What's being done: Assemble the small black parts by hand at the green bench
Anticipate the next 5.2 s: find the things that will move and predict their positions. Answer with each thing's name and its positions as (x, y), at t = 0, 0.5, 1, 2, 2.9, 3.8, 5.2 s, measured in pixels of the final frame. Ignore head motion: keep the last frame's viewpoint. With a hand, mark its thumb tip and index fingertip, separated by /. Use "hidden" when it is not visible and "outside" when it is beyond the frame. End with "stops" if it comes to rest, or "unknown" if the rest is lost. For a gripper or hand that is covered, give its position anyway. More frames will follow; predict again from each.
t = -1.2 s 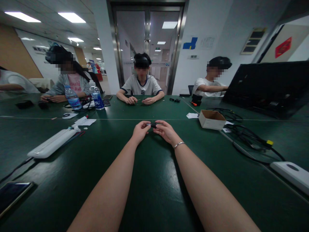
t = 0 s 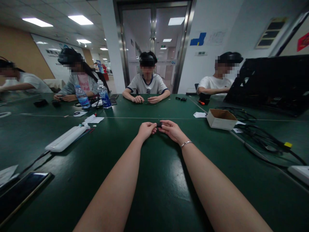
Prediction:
left hand: (157, 124)/(156, 126) (156, 121)/(156, 128) (154, 120)/(154, 130) (155, 120)/(155, 131) (154, 122)/(154, 121) stops

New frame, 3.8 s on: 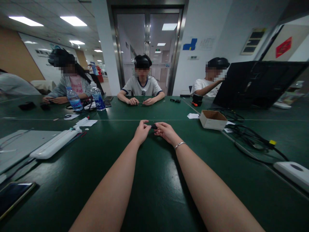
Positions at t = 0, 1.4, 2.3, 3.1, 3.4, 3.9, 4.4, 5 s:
left hand: (149, 125)/(148, 122) (151, 127)/(150, 123) (151, 125)/(150, 125) (150, 124)/(150, 125) (150, 124)/(149, 125) (149, 123)/(148, 125) (148, 123)/(148, 125) (148, 121)/(149, 129)

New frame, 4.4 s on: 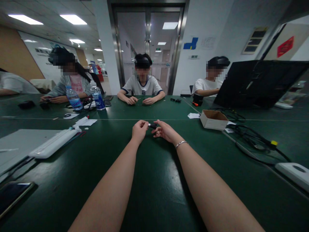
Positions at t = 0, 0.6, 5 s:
left hand: (148, 122)/(148, 125) (148, 121)/(149, 128) (161, 130)/(163, 124)

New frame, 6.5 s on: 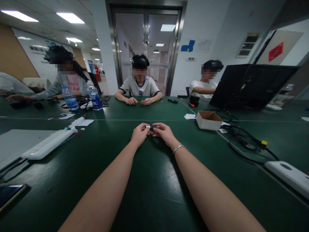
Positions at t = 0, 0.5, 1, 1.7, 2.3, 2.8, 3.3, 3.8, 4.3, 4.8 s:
small black part with silver tip: (152, 128) (151, 128) (147, 126) (151, 127) (146, 125) (145, 125) (148, 127) (150, 127) (150, 129) (152, 128)
left hand: (149, 127)/(150, 127) (149, 123)/(148, 130) (143, 120)/(144, 130) (148, 126)/(147, 127) (144, 121)/(141, 130) (144, 122)/(138, 130) (144, 122)/(144, 131) (146, 123)/(145, 133) (147, 124)/(145, 134) (148, 125)/(146, 133)
right hand: (153, 129)/(153, 125) (154, 128)/(153, 124) (149, 129)/(150, 123) (151, 126)/(151, 125) (149, 128)/(147, 122) (150, 130)/(139, 128) (149, 130)/(148, 125) (150, 130)/(151, 125) (151, 129)/(152, 126) (152, 125)/(153, 126)

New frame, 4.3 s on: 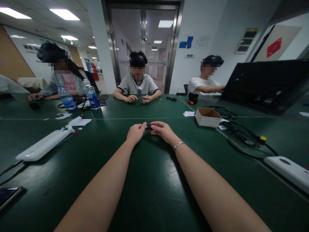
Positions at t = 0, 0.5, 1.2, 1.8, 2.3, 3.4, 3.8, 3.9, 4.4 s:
left hand: (146, 123)/(144, 133) (146, 123)/(145, 132) (145, 122)/(144, 133) (147, 124)/(145, 130) (147, 125)/(146, 125) (147, 123)/(146, 128) stops

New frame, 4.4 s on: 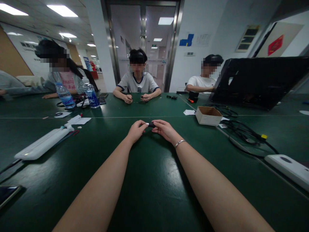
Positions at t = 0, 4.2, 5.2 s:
left hand: (147, 123)/(146, 127) (78, 116)/(80, 112) (145, 121)/(146, 131)

